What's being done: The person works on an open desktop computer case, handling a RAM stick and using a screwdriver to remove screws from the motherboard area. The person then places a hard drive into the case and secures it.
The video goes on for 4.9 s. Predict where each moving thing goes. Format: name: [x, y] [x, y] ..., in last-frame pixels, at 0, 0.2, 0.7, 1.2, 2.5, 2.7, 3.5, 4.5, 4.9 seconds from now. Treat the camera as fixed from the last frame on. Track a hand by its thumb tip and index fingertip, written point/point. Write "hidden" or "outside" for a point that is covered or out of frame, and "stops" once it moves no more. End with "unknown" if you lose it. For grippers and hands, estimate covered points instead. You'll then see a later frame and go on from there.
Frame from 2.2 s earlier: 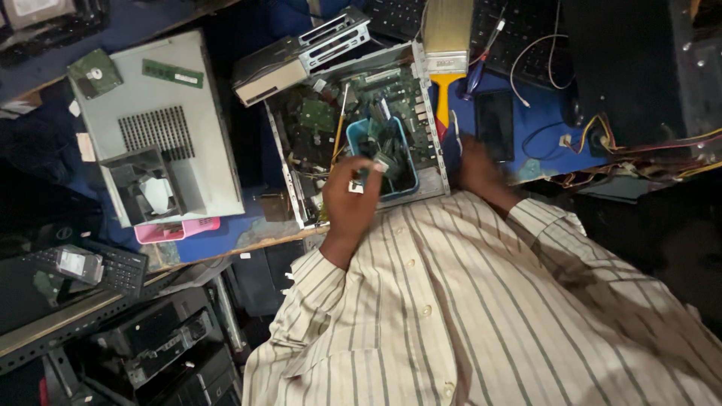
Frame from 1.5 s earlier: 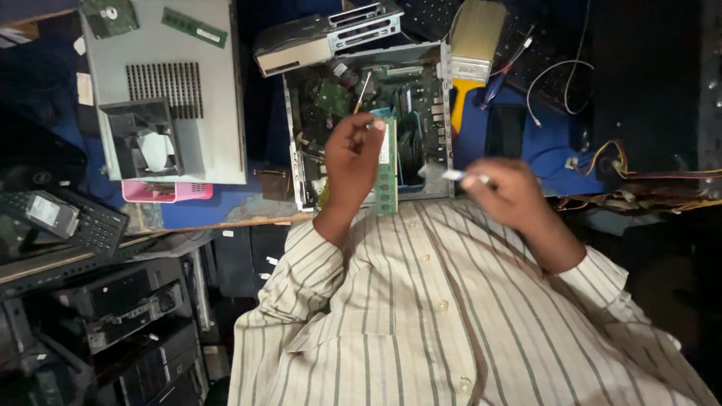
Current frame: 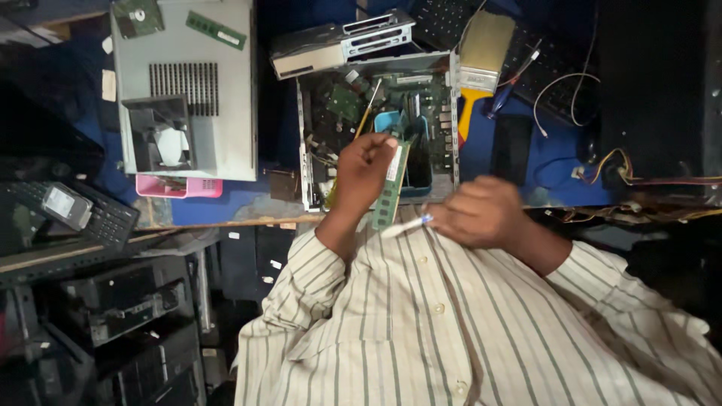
green RAM stick: [391, 184] [389, 194] [386, 167] [400, 181] [365, 202] [379, 201] [386, 206] stops
white and blue toothbrush: [420, 222] [445, 139] [476, 161] [456, 229] [422, 181] [410, 202] [415, 218] [428, 189] [433, 169]
left hand: [393, 145]/[395, 143] [394, 156]/[400, 158] [376, 189]/[369, 198] [403, 228]/[396, 228] [344, 179]/[333, 159] [361, 167]/[362, 159] [371, 167]/[377, 165] [378, 169]/[384, 163] [379, 168]/[384, 162]
right hand: [432, 203]/[438, 201] [451, 147]/[462, 144] [481, 166]/[482, 160] [467, 223]/[466, 217] [428, 184]/[429, 175] [415, 206]/[423, 198] [417, 222]/[426, 212] [430, 192]/[438, 184] [437, 177]/[452, 168]

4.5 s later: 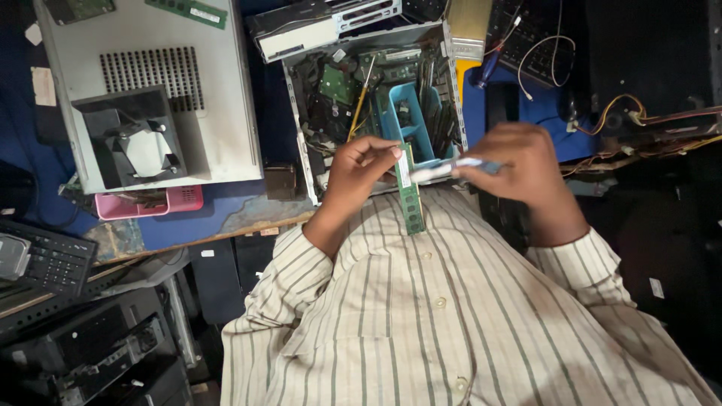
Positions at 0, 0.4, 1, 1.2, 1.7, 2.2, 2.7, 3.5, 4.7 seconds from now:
green RAM stick: [408, 189] [411, 188] [412, 189] [411, 189] [411, 189] [412, 186] [405, 181] [424, 135] hidden
white and blue toothbrush: [453, 167] [455, 147] [458, 163] [455, 147] [457, 178] [459, 205] [497, 123] [480, 132] [480, 132]
left hand: [395, 153]/[399, 147] [396, 152]/[399, 146] [398, 153]/[401, 147] [397, 154]/[402, 148] [397, 153]/[400, 145] [396, 151]/[400, 144] [388, 157]/[386, 141] [412, 138]/[399, 126] [411, 153]/[386, 121]
right hand: [457, 170]/[463, 161] [460, 154]/[474, 144] [458, 165]/[469, 156] [461, 153]/[473, 143] [461, 178]/[472, 171] [466, 208]/[471, 195] [498, 147]/[499, 137] [475, 169]/[482, 153] [481, 176]/[479, 162]

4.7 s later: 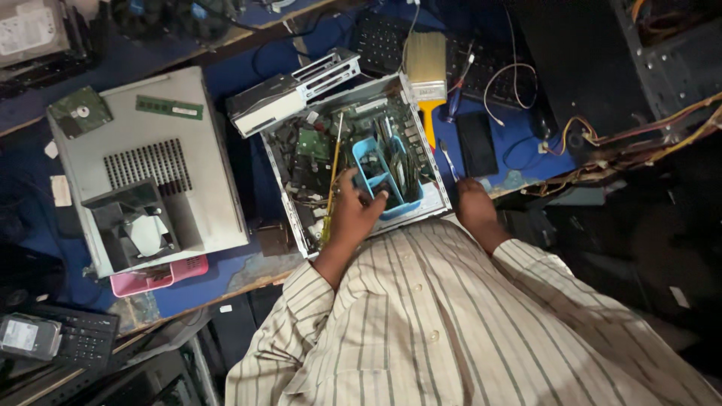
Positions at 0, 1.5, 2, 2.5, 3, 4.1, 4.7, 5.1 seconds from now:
blue plastic caddy with RAM sticks: [388, 177] [363, 165] [171, 136] [145, 147] [167, 149] stops
left hand: [385, 195]/[357, 170] [348, 197]/[348, 177] [168, 155]/[170, 150] [145, 159]/[159, 170] [293, 197]/[284, 191] [354, 210]/[339, 201] stops
right hand: [464, 201]/[460, 188] [459, 195]/[457, 182] [453, 196]/[456, 182] [457, 193]/[461, 181] [452, 171]/[449, 165] [401, 171]/[406, 161] [402, 176]/[378, 136] [400, 170]/[380, 137]

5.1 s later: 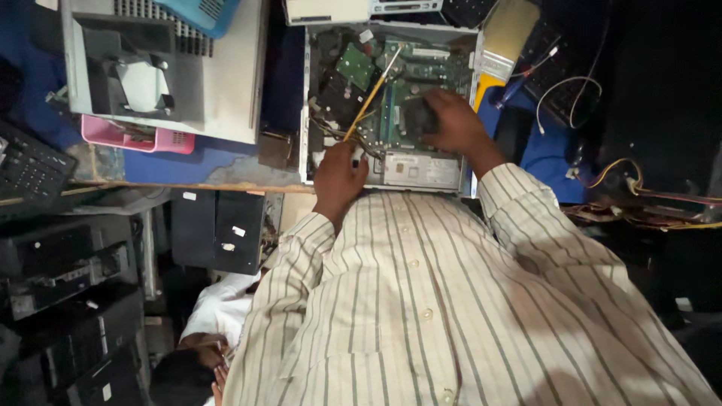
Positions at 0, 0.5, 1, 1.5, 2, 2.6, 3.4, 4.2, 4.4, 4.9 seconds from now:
long yellow screwdriver: [359, 116] [355, 115] [353, 109] [351, 109] [349, 111] [349, 114] [345, 106] [352, 94] [353, 94] [361, 95]
left hand: [364, 159]/[355, 142] [345, 149]/[344, 136] [349, 148]/[347, 132] [349, 146]/[347, 131] [353, 147]/[348, 136] [352, 147]/[348, 137] [354, 144]/[350, 132] [365, 143]/[360, 133] stops
right hand: [426, 140]/[423, 95] [426, 138]/[424, 93] [420, 137]/[424, 89] [420, 136]/[422, 90] [423, 133]/[418, 89] [421, 131]/[414, 82] [423, 123]/[418, 86] [423, 117]/[416, 74] [428, 119]/[421, 74] [439, 127]/[432, 82]

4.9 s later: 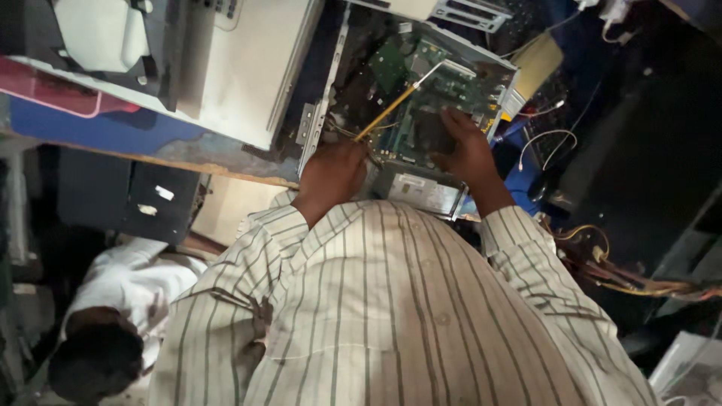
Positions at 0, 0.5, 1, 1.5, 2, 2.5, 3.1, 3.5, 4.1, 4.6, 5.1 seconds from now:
long yellow screwdriver: [381, 117] [390, 129] [398, 124] [385, 103] [415, 110] [554, 232] [535, 215] [527, 210] [514, 217] [503, 195] [524, 197]
left hand: [362, 164]/[363, 153] [366, 175]/[371, 160] [375, 163]/[376, 148] [378, 116]/[367, 115] [422, 105]/[414, 89] [462, 167]/[462, 172] [364, 170]/[361, 159] [367, 170]/[363, 156] [370, 170]/[366, 155] [480, 202]/[486, 184] [492, 200]/[494, 191]
right hand: [435, 160]/[443, 113] [482, 172]/[501, 157] [461, 222]/[464, 215] [447, 221]/[449, 216] [467, 216]/[466, 208] [584, 250]/[591, 233] [532, 214]/[544, 204] [523, 211]/[534, 202] [493, 219]/[520, 214] [481, 197]/[526, 202] [534, 227]/[559, 204]

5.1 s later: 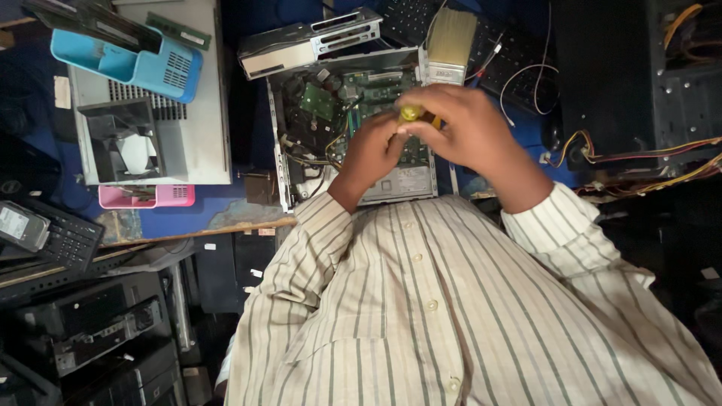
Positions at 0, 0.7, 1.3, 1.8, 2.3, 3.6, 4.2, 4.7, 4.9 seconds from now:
long yellow screwdriver: [408, 115] [404, 121] [420, 122] [407, 122] [413, 126] [409, 140] [411, 138] [406, 126] [407, 133]
left hand: [409, 133]/[408, 126] [405, 132]/[409, 118] [411, 142]/[418, 121] [416, 135]/[406, 109] [411, 140]/[417, 128] [417, 146]/[399, 92] [416, 139]/[403, 108] [411, 139]/[406, 124] [410, 139]/[408, 118]
right hand: [399, 131]/[401, 103] [399, 134]/[392, 107] [410, 141]/[403, 100] [390, 136]/[414, 118] [404, 139]/[398, 116] [417, 151]/[400, 132] [413, 153]/[403, 121] [388, 135]/[420, 122] [405, 148]/[399, 120]

